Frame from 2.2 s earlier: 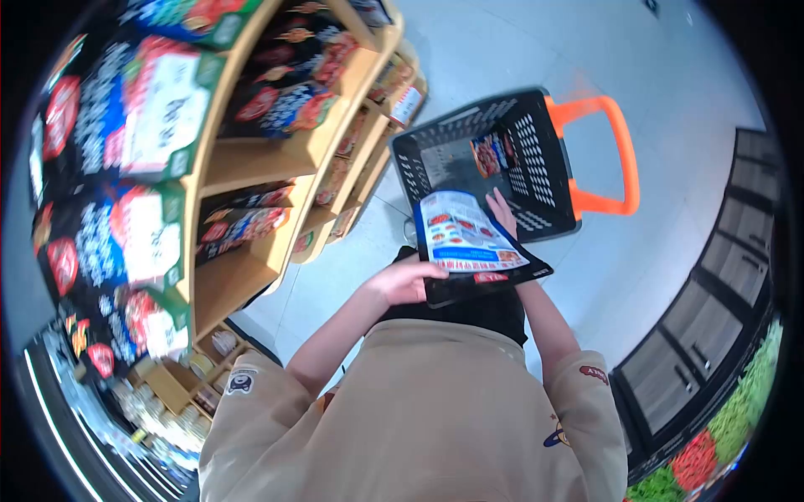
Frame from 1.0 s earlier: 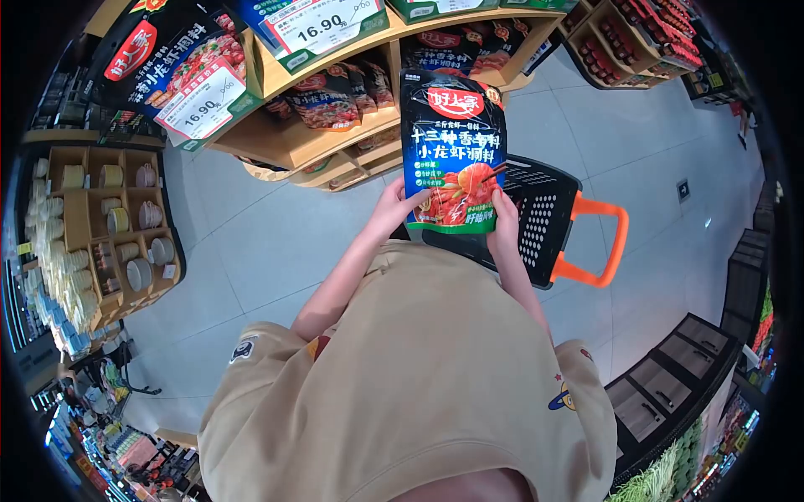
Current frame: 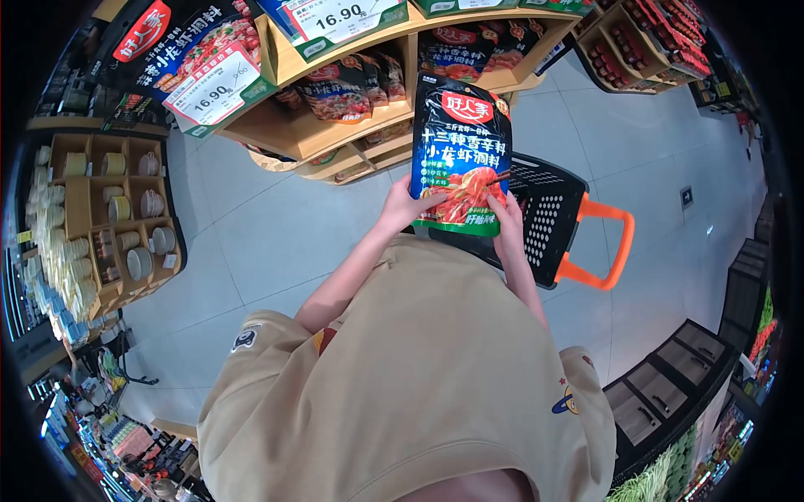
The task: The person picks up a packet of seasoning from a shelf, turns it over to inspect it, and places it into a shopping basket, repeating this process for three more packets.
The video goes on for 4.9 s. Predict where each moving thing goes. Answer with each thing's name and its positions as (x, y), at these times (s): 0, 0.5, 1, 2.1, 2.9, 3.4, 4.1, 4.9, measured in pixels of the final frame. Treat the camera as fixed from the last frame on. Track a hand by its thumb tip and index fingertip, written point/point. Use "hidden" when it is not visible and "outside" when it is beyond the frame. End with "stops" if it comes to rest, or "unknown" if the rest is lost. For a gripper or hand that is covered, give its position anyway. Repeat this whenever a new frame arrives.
black and blue seasoning packet with green bottom: (461, 157) (428, 164) (346, 167) (449, 148) (463, 106) (428, 54) (436, 50) (436, 50)
left hand: (445, 195)/(437, 180) (415, 170)/(425, 173) (411, 168)/(417, 191) (403, 160)/(411, 163) (321, 263)/(323, 265) (328, 276)/(332, 276) (340, 219)/(342, 221) (454, 186)/(451, 178)
right hand: (493, 197)/(489, 185) (467, 246)/(447, 213) (468, 267)/(435, 238) (478, 200)/(478, 187) (494, 121)/(493, 122) (446, 71)/(456, 67) (509, 273)/(507, 278) (503, 225)/(501, 225)

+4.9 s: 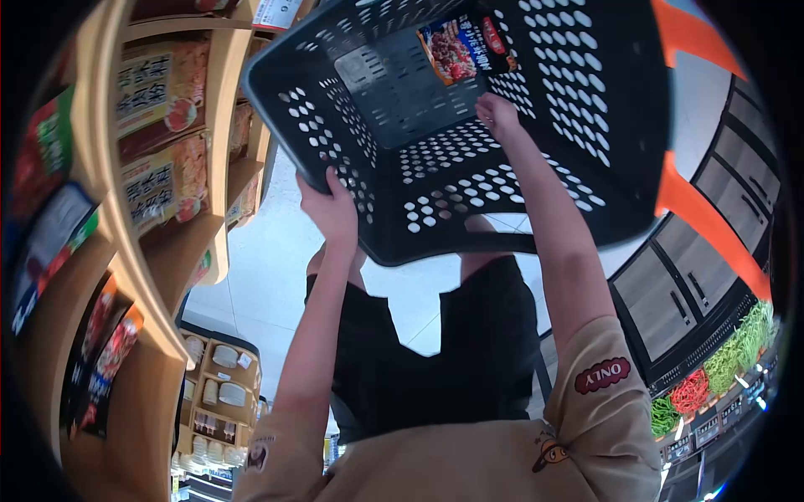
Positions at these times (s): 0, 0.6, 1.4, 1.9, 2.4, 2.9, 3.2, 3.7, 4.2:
black and blue seasoning packet with orange bottom: (465, 48) (454, 75) outside outside outside outside outside outside hidden
left hand: (330, 170)/(312, 159) (333, 158)/(303, 147) outside outside outside outside outside outside unknown
right hand: (485, 96)/(482, 93) (465, 91)/(470, 100) unknown

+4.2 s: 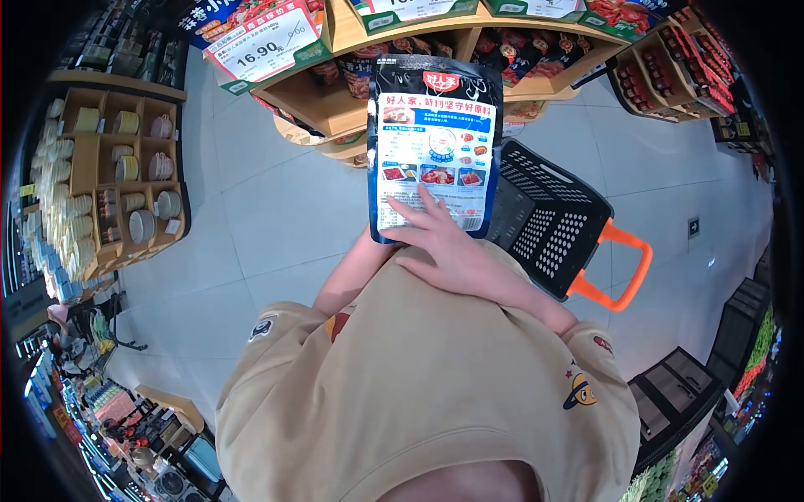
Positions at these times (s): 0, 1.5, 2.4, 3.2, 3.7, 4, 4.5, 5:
black and blue seasoning packet with orange bottom: hidden (426, 153) (427, 155) (468, 182) (498, 166) (495, 153) (428, 165) (357, 91)
right hand: (407, 258)/(392, 235) (510, 188)/(494, 178) (508, 189)/(494, 179) (469, 205)/(484, 160) (520, 174)/(508, 168) (515, 167)/(506, 158) (453, 180)/(454, 170) (504, 217)/(510, 204)

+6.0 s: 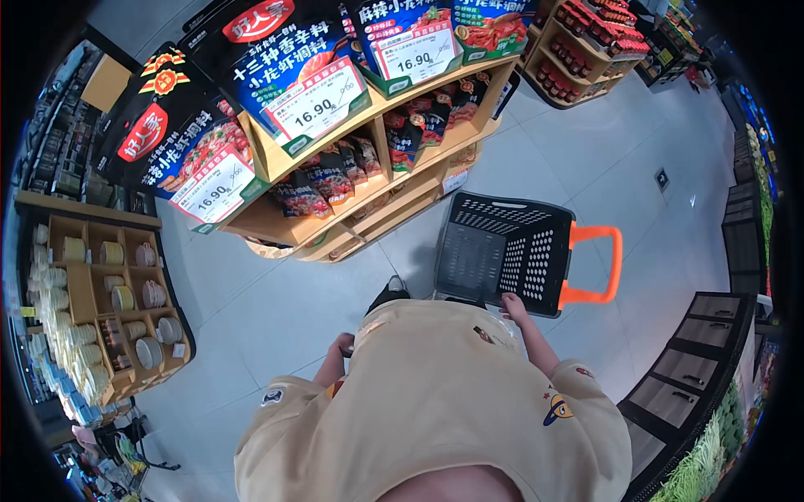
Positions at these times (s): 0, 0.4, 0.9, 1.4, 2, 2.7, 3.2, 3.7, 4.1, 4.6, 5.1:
black shopping basket with orange handle: (505, 254) (505, 254) (505, 255) (487, 257) (444, 303) (373, 369) (333, 386) (304, 386) (278, 374) (255, 344) (243, 329)
left hand: (358, 336)/(358, 337) (355, 315)/(354, 313) (375, 351)/(375, 350) (388, 383)/(387, 377) (428, 442)/(427, 438) (423, 400)/(407, 392) (389, 386)/(375, 391) (342, 400)/(337, 405) (300, 396)/(298, 404) (263, 392)/(266, 393) (248, 387)/(249, 387)
right hand: (503, 296)/(502, 294) (605, 258)/(616, 247) (608, 265)/(616, 262) (591, 253)/(595, 245) (536, 260)/(539, 251) (427, 379)/(430, 366) (480, 338)/(480, 336) (525, 367)/(526, 365) (500, 352)/(503, 350) (424, 283)/(424, 283) (283, 208)/(279, 204)

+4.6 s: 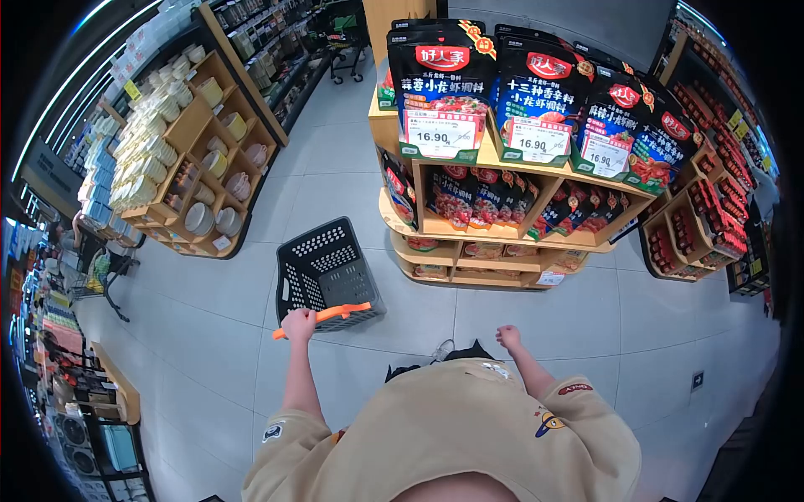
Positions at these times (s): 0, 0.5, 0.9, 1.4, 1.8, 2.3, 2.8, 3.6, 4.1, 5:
black and blue seasoning packet with orange bottom: (441, 92) (441, 92) (441, 92) (439, 87) (440, 34) (414, 140) (414, 182) (418, 187) (394, 202) (366, 215)
left hand: (311, 311)/(309, 316) (298, 298)/(297, 300) (296, 293)/(296, 294) (293, 284)/(295, 282) (305, 241)/(302, 227) (374, 170)/(391, 169) (367, 190)/(387, 200) (369, 195)/(392, 201) (385, 194)/(395, 195) (395, 203)/(406, 216)
right hand: (498, 328)/(496, 329) (485, 182)/(482, 178) (473, 91)/(488, 78) (469, 75)/(470, 72) (489, 32)/(491, 25) (454, 119)/(454, 114) (447, 235)/(449, 227) (439, 243)/(445, 233) (400, 256)/(408, 236) (367, 293)/(365, 277)

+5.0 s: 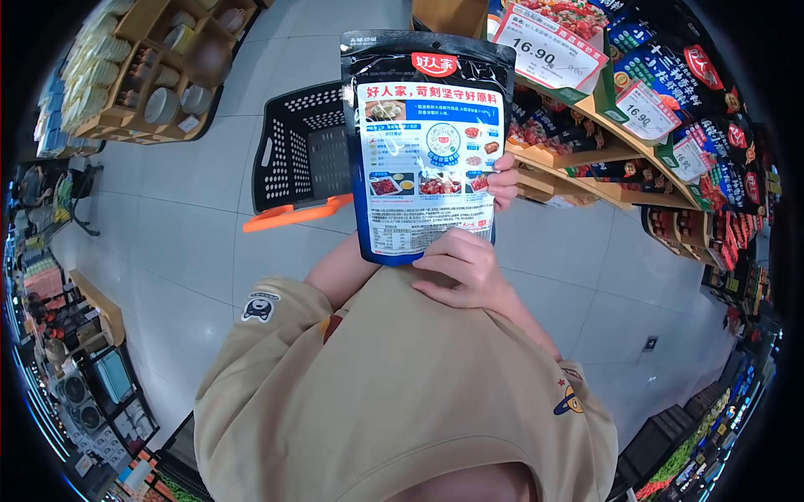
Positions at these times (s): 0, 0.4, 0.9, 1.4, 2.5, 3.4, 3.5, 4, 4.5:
black and blue seasoning packet with orange bottom: (425, 148) (425, 151) (422, 153) (419, 152) (321, 152) (316, 131) (324, 137) (341, 161) (339, 159)
left hand: (477, 145)/(491, 171) (479, 149)/(491, 173) (463, 148)/(488, 173) (465, 149)/(485, 173) (293, 151)/(286, 143) (319, 147)/(318, 146) (322, 148)/(324, 148) (339, 174)/(339, 177) (349, 172)/(350, 173)

